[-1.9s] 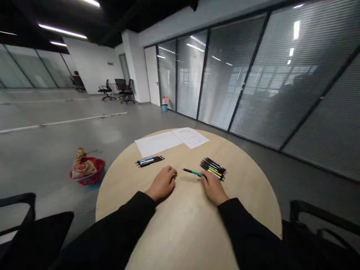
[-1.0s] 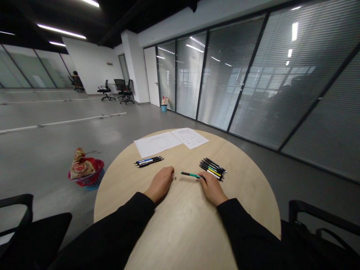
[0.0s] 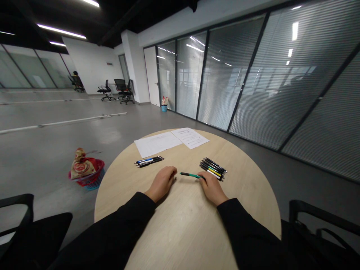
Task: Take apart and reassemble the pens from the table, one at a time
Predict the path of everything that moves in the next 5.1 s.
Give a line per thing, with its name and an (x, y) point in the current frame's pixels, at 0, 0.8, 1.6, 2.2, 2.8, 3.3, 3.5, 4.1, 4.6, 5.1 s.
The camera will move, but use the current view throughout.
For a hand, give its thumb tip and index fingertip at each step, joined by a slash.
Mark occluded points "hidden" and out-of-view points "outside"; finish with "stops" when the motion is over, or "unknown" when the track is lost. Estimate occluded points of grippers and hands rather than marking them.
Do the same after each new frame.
left hand: (174, 175)/(176, 176) (177, 175)/(179, 177) (179, 180)/(178, 185) (176, 174)/(176, 175) (175, 169)/(171, 180) (176, 171)/(171, 182) (177, 170)/(172, 182) (180, 175)/(177, 179) (179, 173)/(178, 172) (179, 173)/(172, 182)

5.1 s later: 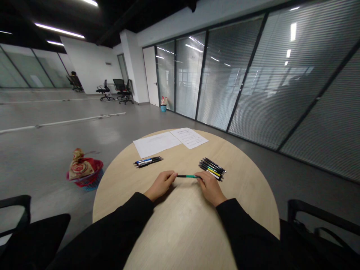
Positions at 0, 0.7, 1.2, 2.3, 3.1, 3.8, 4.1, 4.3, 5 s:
left hand: (178, 173)/(171, 183) (179, 173)/(172, 182) (177, 171)/(172, 183) (178, 172)/(175, 178) (186, 174)/(185, 173) (187, 176)/(185, 177) (186, 175)/(184, 177) (187, 175)/(184, 177) (186, 175)/(181, 178)
right hand: (198, 178)/(193, 177) (198, 178)/(193, 177) (198, 178)/(193, 177) (197, 179)/(193, 177) (184, 194)/(180, 191) (185, 192)/(182, 193) (186, 192)/(181, 193) (185, 193)/(180, 192) (186, 193)/(181, 188)

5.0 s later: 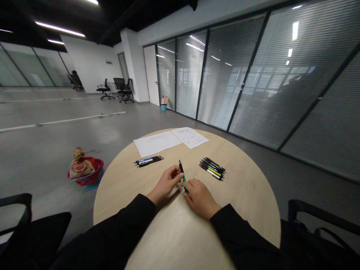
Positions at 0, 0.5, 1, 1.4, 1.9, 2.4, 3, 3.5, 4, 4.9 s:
green pen with black grip: (183, 175) (188, 177) (203, 174) (207, 173) stops
black pen: (148, 158) (148, 158) (148, 158) (148, 158) (148, 158) (148, 158) (148, 158) (159, 160) (163, 161) (184, 172)
blue pen with black grip: (148, 160) (148, 160) (148, 160) (148, 160) (148, 160) (148, 160) (148, 160) (160, 162) (163, 162) (155, 164)
white pen with black grip: (150, 162) (150, 162) (150, 162) (150, 162) (150, 162) (150, 162) (150, 162) (161, 162) (163, 163) (154, 168)
left hand: (187, 175)/(181, 177) (186, 176)/(182, 177) (182, 176)/(180, 174) (182, 176)/(180, 177) (182, 177)/(180, 177) (178, 174)/(178, 175) (162, 167)/(161, 159) (159, 165)/(160, 162) (160, 167)/(160, 167) (182, 172)/(181, 168)
right hand: (187, 192)/(181, 187) (193, 184)/(192, 184) (209, 179)/(209, 179) (213, 178)/(213, 178) (214, 177)/(213, 176) (212, 176)/(211, 176) (200, 181)/(199, 183) (200, 182)/(199, 183) (200, 181)/(199, 183) (187, 186)/(186, 181)

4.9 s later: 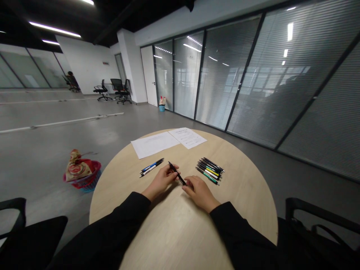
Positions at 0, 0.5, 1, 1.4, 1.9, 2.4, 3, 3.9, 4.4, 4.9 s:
black pen: (178, 174) (183, 173) (188, 171) stops
right hand: (185, 187)/(183, 182) (192, 178)/(189, 176) (201, 172)/(197, 169) (202, 171)/(199, 169) (202, 172)/(200, 171) (202, 172)/(200, 173) (203, 172)/(200, 174) (203, 171)/(201, 176) (204, 171)/(201, 176) (202, 172)/(200, 171)

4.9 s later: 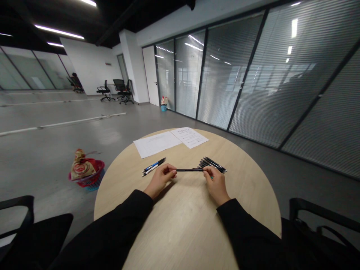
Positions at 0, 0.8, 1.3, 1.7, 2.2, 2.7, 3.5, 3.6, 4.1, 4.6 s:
left hand: (179, 171)/(176, 172) (179, 171)/(177, 172) (180, 173)/(177, 173) (179, 173)/(177, 174) (179, 175)/(177, 181) (176, 170)/(172, 181) (179, 173)/(178, 170) (179, 174)/(178, 172) (179, 172)/(178, 173) (179, 171)/(175, 178)
right hand: (204, 171)/(202, 171) (206, 170)/(204, 173) (206, 170)/(204, 174) (203, 172)/(199, 173) (201, 176)/(198, 176) (198, 178)/(195, 180) stops

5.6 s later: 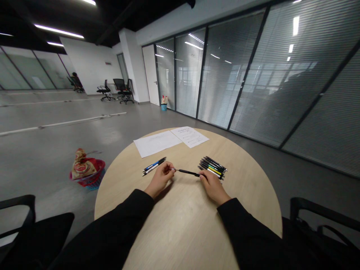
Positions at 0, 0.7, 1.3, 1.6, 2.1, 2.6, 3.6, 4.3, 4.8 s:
thin ink refill: hidden hidden (177, 169) (179, 167) (179, 169) (180, 170) (180, 171) (190, 176) (187, 179)
left hand: (177, 170)/(173, 170) (177, 170)/(179, 169) (174, 168)/(174, 165) (172, 167)/(169, 166) (171, 178)/(175, 177) (178, 174)/(180, 173) (175, 172)/(177, 175) (175, 171)/(176, 171) (174, 171)/(174, 172)
right hand: (201, 175)/(197, 176) (201, 176)/(197, 176) (202, 175)/(198, 175) (203, 174)/(199, 174) (203, 175)/(200, 175) (201, 175)/(198, 176) (200, 179)/(200, 183) (199, 180)/(198, 183) (196, 182)/(197, 186)

